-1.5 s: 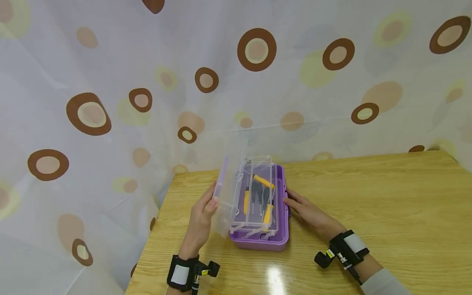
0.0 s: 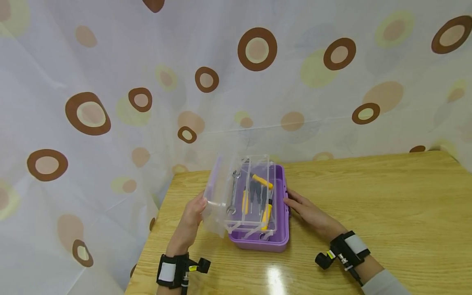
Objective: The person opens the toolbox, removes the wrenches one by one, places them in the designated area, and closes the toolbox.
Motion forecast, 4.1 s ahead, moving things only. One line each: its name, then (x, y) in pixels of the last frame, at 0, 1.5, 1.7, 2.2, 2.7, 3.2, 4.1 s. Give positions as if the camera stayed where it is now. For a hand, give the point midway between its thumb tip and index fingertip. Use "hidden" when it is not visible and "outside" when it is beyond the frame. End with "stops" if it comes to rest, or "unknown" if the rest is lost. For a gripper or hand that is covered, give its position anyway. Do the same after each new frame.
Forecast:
clear toolbox lid with fold-out trays: (221, 190) (219, 190) (218, 190) (216, 191) (214, 191) (212, 191) (207, 194)
left hand: (219, 192) (216, 190) (216, 190) (214, 190) (213, 190) (209, 190) (204, 192)

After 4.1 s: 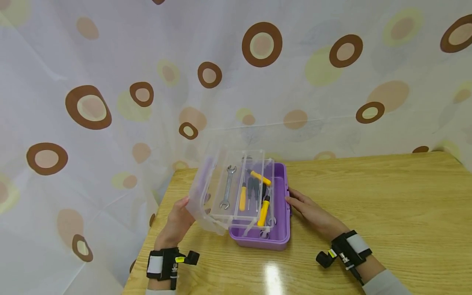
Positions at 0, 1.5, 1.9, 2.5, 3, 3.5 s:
left hand: (205, 189) (196, 187) (192, 188) (191, 183) stops

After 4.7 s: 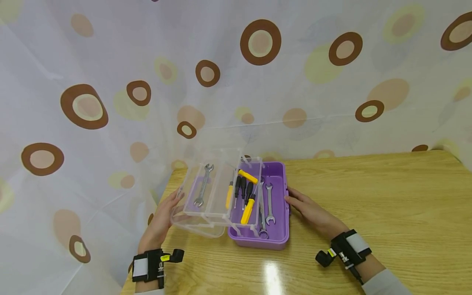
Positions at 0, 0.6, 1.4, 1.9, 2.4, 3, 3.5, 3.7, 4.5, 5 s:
small silver open-ended wrench: (204, 185) (204, 185) (204, 185) (204, 185) (204, 185) (204, 185) (204, 185) (204, 185) (204, 185) (185, 189)
left hand: (189, 189) (193, 195) (195, 200) (192, 200) (182, 192) (181, 183) (196, 181) (198, 183) (197, 188) (200, 188)

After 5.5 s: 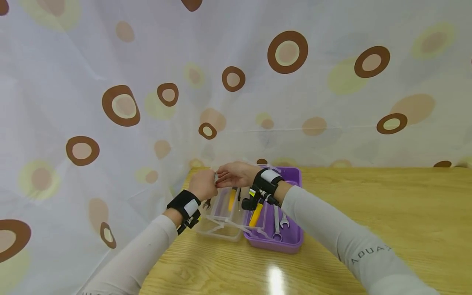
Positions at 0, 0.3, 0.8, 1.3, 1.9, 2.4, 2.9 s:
small silver open-ended wrench: (212, 189) (211, 189) (212, 188) (209, 184) (209, 181) (211, 179) (211, 178)
right hand: (224, 173) (225, 174) (226, 176) (225, 176) (212, 175) (215, 171) (216, 170)

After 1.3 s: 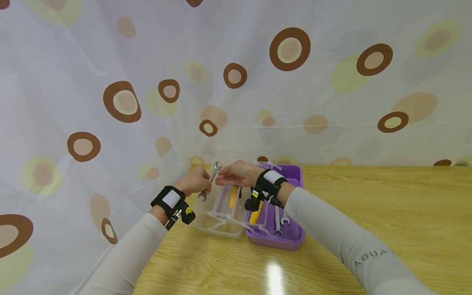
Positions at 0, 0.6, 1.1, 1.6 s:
left hand: (216, 187) (219, 181) stops
right hand: (225, 173) (213, 172) (216, 168) (217, 168)

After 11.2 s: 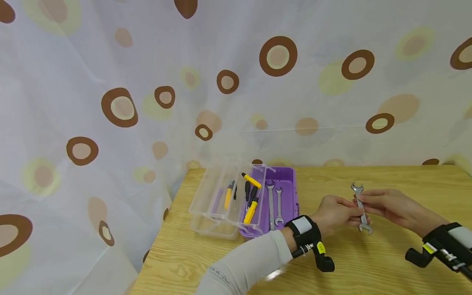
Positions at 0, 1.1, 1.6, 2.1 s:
small silver open-ended wrench: (361, 208) (376, 222) (384, 229) (388, 239)
left hand: (364, 207) (376, 221) (384, 228) (389, 238)

